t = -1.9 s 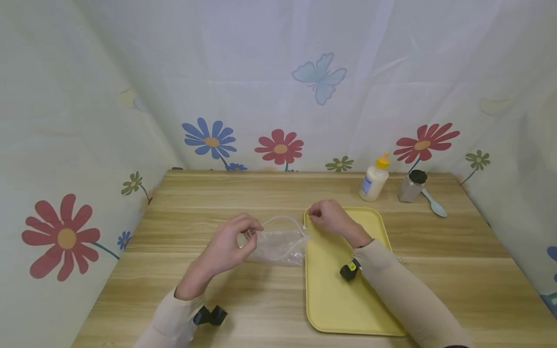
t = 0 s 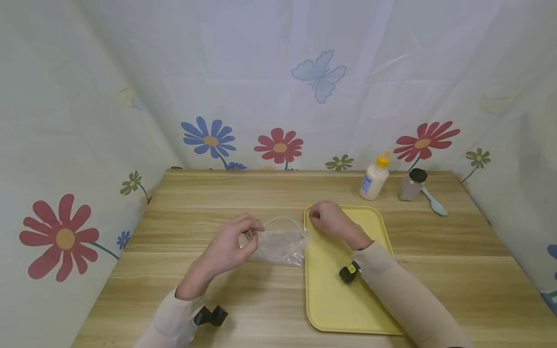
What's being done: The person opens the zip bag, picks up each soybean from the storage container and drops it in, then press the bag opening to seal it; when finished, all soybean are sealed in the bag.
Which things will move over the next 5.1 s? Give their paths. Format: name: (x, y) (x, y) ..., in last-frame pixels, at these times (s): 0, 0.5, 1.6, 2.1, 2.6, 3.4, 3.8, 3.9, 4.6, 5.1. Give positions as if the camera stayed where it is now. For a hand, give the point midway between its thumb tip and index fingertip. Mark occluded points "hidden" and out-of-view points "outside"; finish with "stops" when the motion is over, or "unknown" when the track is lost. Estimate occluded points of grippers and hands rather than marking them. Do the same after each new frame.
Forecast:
small soybean: (311, 216) (311, 215) (312, 215) (310, 216) (306, 221) (298, 227) hidden hidden hidden hidden
right hand: (305, 217) (305, 217) (306, 216) (306, 218) (302, 222) (295, 227) (299, 224) (300, 223) (304, 215) (305, 213)

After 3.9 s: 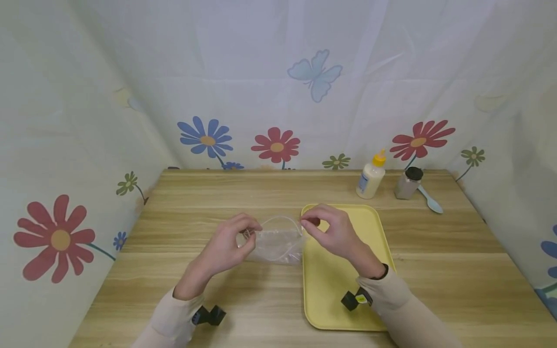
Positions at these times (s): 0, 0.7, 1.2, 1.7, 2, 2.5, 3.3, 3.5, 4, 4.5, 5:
right hand: (297, 222) (301, 214) stops

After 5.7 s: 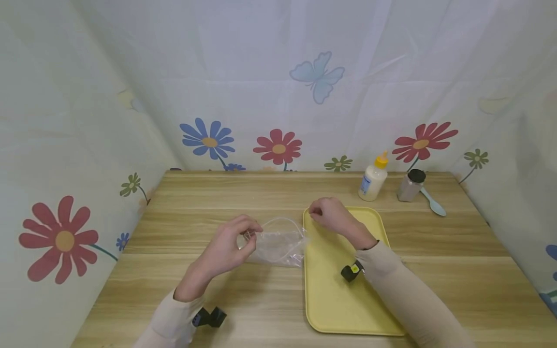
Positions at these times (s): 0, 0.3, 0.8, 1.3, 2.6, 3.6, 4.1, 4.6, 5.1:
small soybean: (310, 214) (311, 214) (312, 215) (311, 215) (302, 221) (297, 227) hidden hidden hidden
right hand: (305, 213) (306, 214) (306, 214) (306, 216) (299, 222) (292, 228) (297, 223) (302, 218) (303, 213)

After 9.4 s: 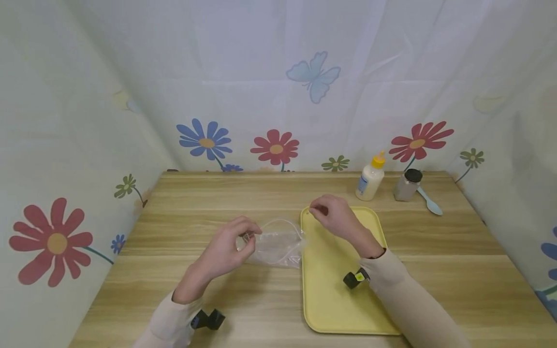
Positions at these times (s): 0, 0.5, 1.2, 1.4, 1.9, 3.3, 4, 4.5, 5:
small soybean: (310, 209) (308, 211) (303, 220) (300, 223) (294, 228) hidden hidden hidden hidden
right hand: (304, 209) (303, 212) (298, 222) (295, 225) (290, 230) (297, 211) (301, 208) (304, 209) (307, 209)

